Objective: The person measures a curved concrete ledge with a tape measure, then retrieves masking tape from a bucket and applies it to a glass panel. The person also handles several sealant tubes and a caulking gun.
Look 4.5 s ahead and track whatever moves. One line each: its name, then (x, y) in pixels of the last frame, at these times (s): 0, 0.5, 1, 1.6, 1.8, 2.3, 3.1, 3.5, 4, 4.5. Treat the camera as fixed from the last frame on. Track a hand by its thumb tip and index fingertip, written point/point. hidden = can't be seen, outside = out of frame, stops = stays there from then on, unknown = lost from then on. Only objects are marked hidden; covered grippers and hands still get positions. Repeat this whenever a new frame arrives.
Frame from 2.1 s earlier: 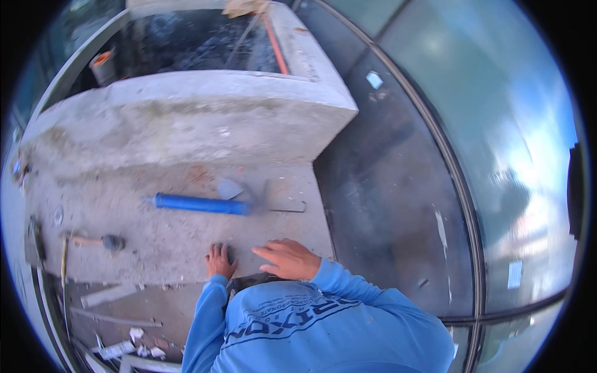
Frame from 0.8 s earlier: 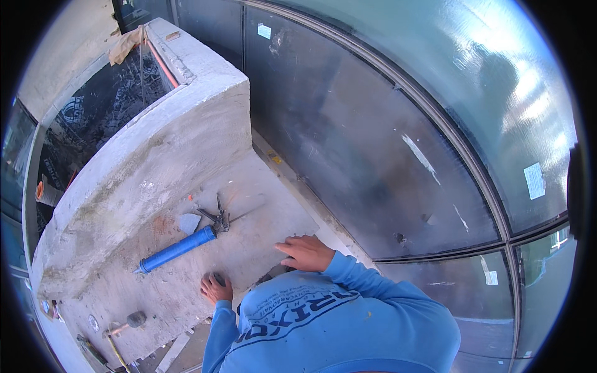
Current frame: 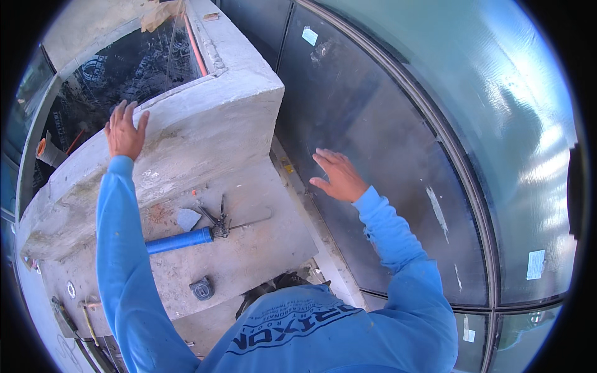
left hand: (145, 118)/(132, 105) (142, 113)/(123, 109) (144, 111)/(127, 107) (140, 115)/(123, 111) (144, 113)/(126, 108) (136, 115)/(121, 108) (139, 116)/(125, 112) (130, 105)/(118, 96) (337, 253)/(336, 264) (266, 275)/(268, 267)
right hand: (316, 179)/(320, 153) (363, 82)/(362, 52) (365, 92)/(361, 64) (350, 87)/(348, 62) unknown

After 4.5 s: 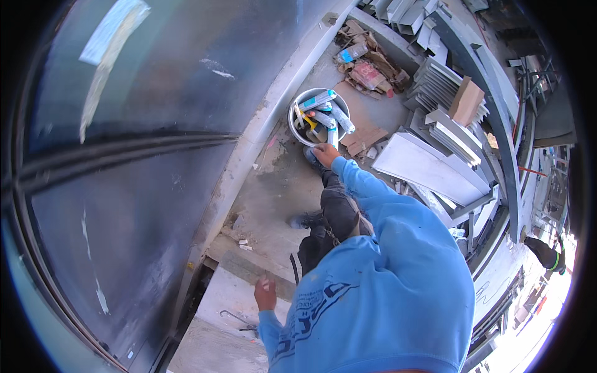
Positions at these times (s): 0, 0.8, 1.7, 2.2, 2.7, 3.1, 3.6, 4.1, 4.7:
roll of masking tape: hidden (296, 129) (305, 125) (298, 128) (266, 194) (216, 289) (227, 336) (211, 349) (211, 346)
left hand: (270, 281)/(265, 277) (296, 281)/(294, 283) (290, 278)/(288, 280) (298, 265)/(297, 264) (257, 228)/(257, 221) (232, 307)/(220, 304) (243, 339)/(235, 339) (222, 352)/(218, 357) (226, 347)/(224, 351)
right hand: (312, 152)/(313, 149) (291, 127)/(290, 132) (294, 123)/(294, 126) (298, 125)/(306, 120) (262, 185)/(256, 187) (223, 267)/(197, 255) (225, 335)/(212, 335) (211, 338)/(201, 345) (209, 336)/(203, 347)

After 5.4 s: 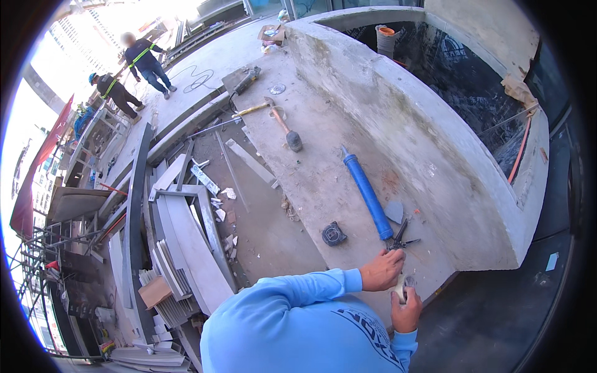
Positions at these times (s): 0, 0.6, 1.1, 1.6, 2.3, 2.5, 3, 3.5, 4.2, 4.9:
roll of masking tape: (404, 287) (431, 303) (432, 322) (439, 317) (440, 326) (438, 316) (445, 315) (471, 323) hidden hidden
strip of masking tape: hidden hidden hidden hidden hidden hidden hidden (489, 335) (528, 326) (529, 326)
left hand: (394, 276)/(397, 267) (417, 290)/(421, 281) (439, 306)/(446, 303) (436, 319)/(434, 318) (443, 316)/(444, 305) (435, 321)/(433, 316) (434, 325)/(434, 320) (469, 325)/(459, 324) (515, 321)/(507, 319) (516, 323)/(508, 321)
right hand: (394, 296)/(403, 293) (418, 308)/(427, 303) (427, 322)/(434, 318) (427, 326)/(436, 323) (433, 333)/(445, 329) (426, 327)/(440, 322) (451, 324)/(463, 320) (505, 342)/(511, 347) unknown

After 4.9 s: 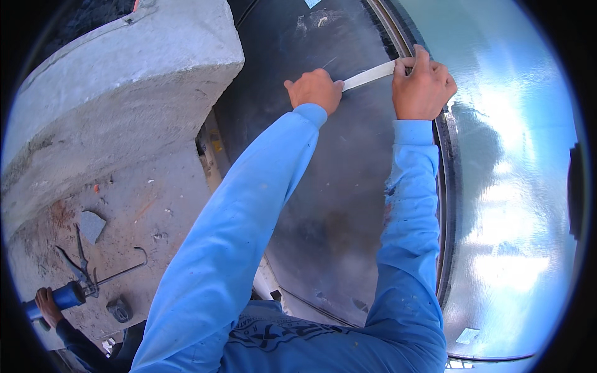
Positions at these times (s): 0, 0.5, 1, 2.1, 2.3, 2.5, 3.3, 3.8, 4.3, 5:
strip of masking tape: (370, 75) (363, 77) (374, 74) (374, 75) (374, 73) (376, 74) (375, 74) (370, 78) (371, 75) (389, 69)
left hand: (340, 86)/(323, 93) (339, 86)/(325, 94) (338, 85)/(324, 94) (333, 86)/(314, 89) (330, 85)/(309, 86) (333, 86)/(311, 85) (333, 92)/(314, 93) (332, 92)/(311, 92) (329, 84)/(316, 99) (330, 87)/(320, 99)
right hand: (404, 62)/(412, 49) (377, 88)/(379, 63) (345, 114)/(344, 88) (351, 112)/(343, 91) (350, 110)/(343, 90) (350, 114)/(341, 93) (348, 111)/(340, 94) (348, 112)/(338, 93) (348, 98)/(344, 89) (341, 82)/(341, 76)

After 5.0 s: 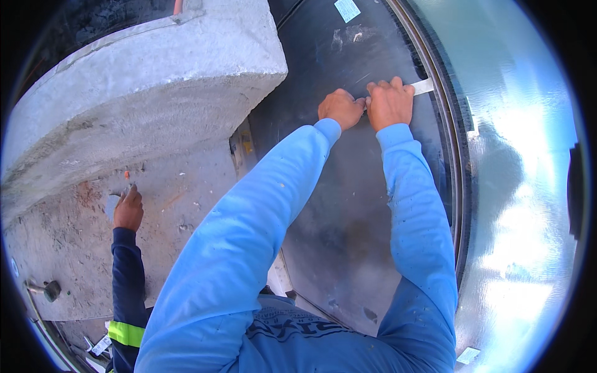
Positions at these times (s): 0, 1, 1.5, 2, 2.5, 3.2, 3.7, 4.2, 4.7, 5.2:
roll of masking tape: hidden (280, 191) (278, 189) (258, 205) (95, 73) (89, 74) stops
strip of masking tape: (417, 89) (401, 96) stops
left hand: (361, 101)/(351, 112) (285, 188)/(280, 196) (279, 185)/(275, 192) (278, 221)/(277, 207) (123, 88)/(110, 62) (108, 350)/(98, 365) (134, 359)/(126, 357) (186, 351)/(178, 348) (265, 309)/(271, 307) (264, 306)/(267, 301)
right hand: (372, 97)/(373, 92) (354, 130)/(362, 99) (393, 102)/(411, 72) (399, 106)/(413, 77) (271, 237)/(270, 211) (217, 274)/(194, 259) (149, 343)/(128, 337) (111, 356)/(95, 352) (171, 359)/(173, 369) (181, 354)/(178, 358)

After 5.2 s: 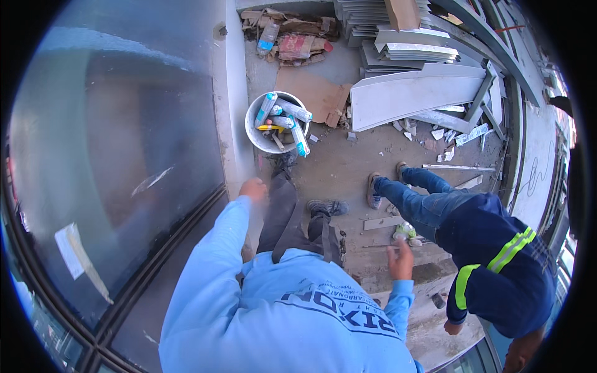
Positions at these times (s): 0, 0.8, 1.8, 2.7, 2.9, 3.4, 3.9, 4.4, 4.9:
silver foil sealant tube: (294, 110) (292, 108) (288, 156) (349, 272) (362, 288) (347, 322) (319, 313) hidden hidden
pair of silver and teal sealant tubes: (298, 136) (295, 133) (284, 128) (287, 170) (330, 211) (378, 300) (366, 312) stops
left hand: (265, 186)/(260, 184) (280, 118)/(292, 127) (279, 114)/(283, 134) (277, 183)/(281, 175) (312, 221)/(316, 214) (363, 302)/(369, 294) (338, 297)/(339, 293) (281, 146)/(281, 135) (275, 119)/(276, 118)
right hand: (388, 249)/(398, 236) (299, 123)/(306, 109) (279, 167)/(280, 170) (353, 295)/(343, 291) (360, 315)/(351, 306) (326, 341)/(327, 327) (301, 321)/(303, 319) (326, 313)/(323, 313) (332, 258)/(338, 254)

